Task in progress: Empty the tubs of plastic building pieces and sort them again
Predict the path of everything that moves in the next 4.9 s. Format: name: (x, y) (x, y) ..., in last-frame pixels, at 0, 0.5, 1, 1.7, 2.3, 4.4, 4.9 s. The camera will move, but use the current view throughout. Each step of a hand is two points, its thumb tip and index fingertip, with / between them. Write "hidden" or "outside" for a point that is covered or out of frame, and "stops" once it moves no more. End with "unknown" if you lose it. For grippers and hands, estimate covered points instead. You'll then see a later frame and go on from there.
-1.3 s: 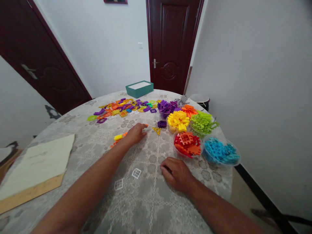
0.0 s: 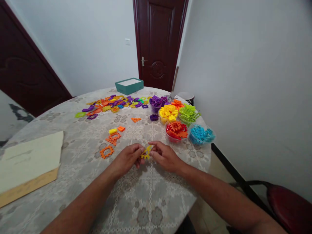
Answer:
yellow triangular piece: (147, 153) (140, 159) hidden hidden hidden hidden hidden
orange triangular piece: (136, 120) (136, 120) (136, 120) (133, 121) (116, 139) (186, 123) (180, 95)
orange ring frame piece: (107, 152) (107, 152) (107, 152) (106, 155) (108, 152) (183, 124) (179, 96)
left hand: (147, 148)/(145, 156) (126, 149)/(126, 148) (101, 151)/(100, 145) (104, 161)/(105, 154) (108, 157)/(108, 151) (107, 146)/(109, 146) (108, 146)/(109, 146)
right hand: (151, 154)/(148, 146) (144, 159)/(142, 156) (136, 131)/(132, 126) (136, 124)/(135, 119) (119, 144)/(118, 138) (188, 129)/(189, 118) (182, 99)/(182, 92)

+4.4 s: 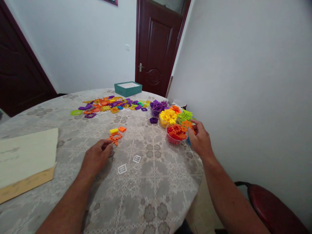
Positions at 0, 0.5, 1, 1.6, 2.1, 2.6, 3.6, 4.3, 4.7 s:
orange triangular piece: (188, 125) (181, 102) hidden hidden hidden hidden hidden hidden hidden
orange ring frame piece: (185, 125) (180, 102) hidden hidden hidden hidden hidden hidden hidden
small yellow block: (114, 131) (114, 131) (114, 131) (114, 131) (114, 131) (112, 133) (129, 139) (133, 138) (131, 136)
small orange block: (122, 129) (122, 129) (122, 129) (122, 129) (122, 129) hidden hidden (139, 145) (136, 145)
orange notched lattice pieces: (115, 138) (115, 138) (115, 138) (115, 138) (115, 138) (115, 138) (129, 152) (131, 155) (131, 155)
left hand: (112, 144)/(112, 144) (112, 145)/(112, 145) (113, 146)/(111, 147) (112, 147)/(111, 147) (105, 146)/(107, 143) (109, 150)/(109, 145) (128, 155)/(126, 140) (124, 149)/(123, 139) (130, 150)/(129, 142)
right hand: (190, 130)/(190, 121) (183, 104)/(182, 99) (177, 109)/(178, 108) (178, 109)/(179, 107) (159, 108)/(158, 109) (108, 137)/(109, 130) (125, 142)/(125, 142) (136, 131)/(130, 136) (133, 135)/(130, 137)

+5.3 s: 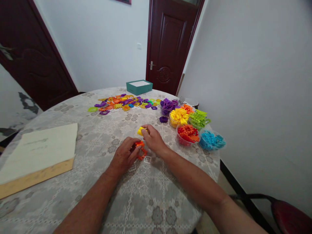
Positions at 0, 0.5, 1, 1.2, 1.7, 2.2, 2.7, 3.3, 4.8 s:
small yellow block: (140, 131) (174, 110) (174, 114) (175, 114) hidden hidden hidden hidden hidden
small orange block: (139, 144) (134, 141) (134, 141) (135, 141) (134, 141) (135, 140) (138, 143) (141, 144) (198, 102)
left hand: (141, 147)/(142, 143) (131, 145)/(135, 140) (132, 145)/(134, 140) (132, 145)/(134, 140) (132, 146)/(134, 140) (131, 145)/(133, 137) (135, 145)/(135, 140) (139, 146)/(139, 141) (134, 148)/(134, 142)
right hand: (143, 129)/(141, 129) (173, 108)/(174, 109) (173, 114)/(175, 115) (174, 113)/(175, 113) (175, 114)/(175, 115) (168, 118)/(167, 119) (141, 141)/(139, 144) (141, 146)/(142, 146) (200, 105)/(199, 104)

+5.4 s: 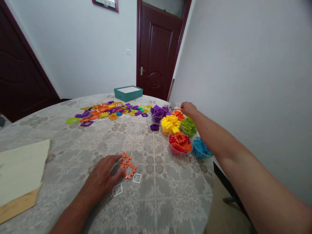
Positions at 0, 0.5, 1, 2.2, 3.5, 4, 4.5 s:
left hand: (123, 169)/(122, 158) (123, 170)/(122, 159) (123, 170)/(123, 157) (122, 167)/(122, 166) (127, 164)/(129, 160) (125, 164)/(129, 159) (128, 167)/(130, 153)
right hand: (183, 111)/(182, 110) (181, 113)/(180, 111) (184, 111)/(182, 108) (131, 179)/(127, 166) (131, 171)/(125, 161) (130, 172)/(126, 161) (136, 166)/(131, 158)

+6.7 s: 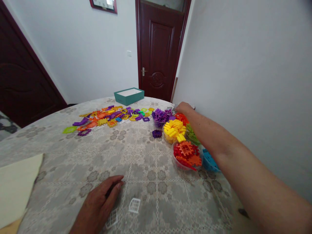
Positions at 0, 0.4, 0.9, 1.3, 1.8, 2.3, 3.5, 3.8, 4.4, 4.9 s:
white window piece: (112, 219) (112, 219) (112, 219) (112, 219) (112, 219) (138, 198) hidden hidden hidden hidden
white window piece: (135, 205) (135, 205) (135, 205) (135, 205) (135, 205) (141, 209) hidden hidden hidden hidden
left hand: (121, 185)/(124, 180) (126, 188)/(127, 178) (145, 206)/(148, 184) (149, 213)/(149, 187) (115, 200)/(130, 182) outside/(140, 204) (105, 154)/(96, 143) (108, 170)/(106, 158) (119, 172)/(122, 166) (120, 173)/(121, 169)

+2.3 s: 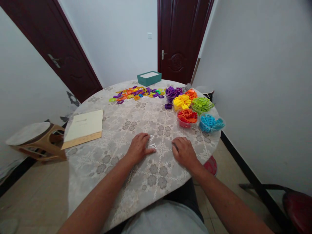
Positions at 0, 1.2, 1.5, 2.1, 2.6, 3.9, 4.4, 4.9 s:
clear plastic tub for red pieces: (187, 119) (187, 119) (187, 119) (187, 119) (186, 118) (133, 127) (130, 126) (136, 126)
heap of red and orange pieces: (187, 116) (187, 116) (187, 116) (187, 116) (186, 116) (133, 122) (132, 124) (138, 123)
left hand: (155, 151)/(151, 137) (132, 110)/(127, 103) (134, 119)/(133, 114) (140, 121)/(142, 120) (141, 122)/(141, 122) (123, 110)/(132, 110) (125, 112)/(134, 118) unknown
right hand: (174, 146)/(172, 144) (174, 147)/(170, 145) (174, 147)/(171, 144) (190, 133)/(194, 125) (191, 125)/(192, 118) (140, 127)/(142, 128) (144, 121)/(139, 128) (148, 125)/(142, 131)

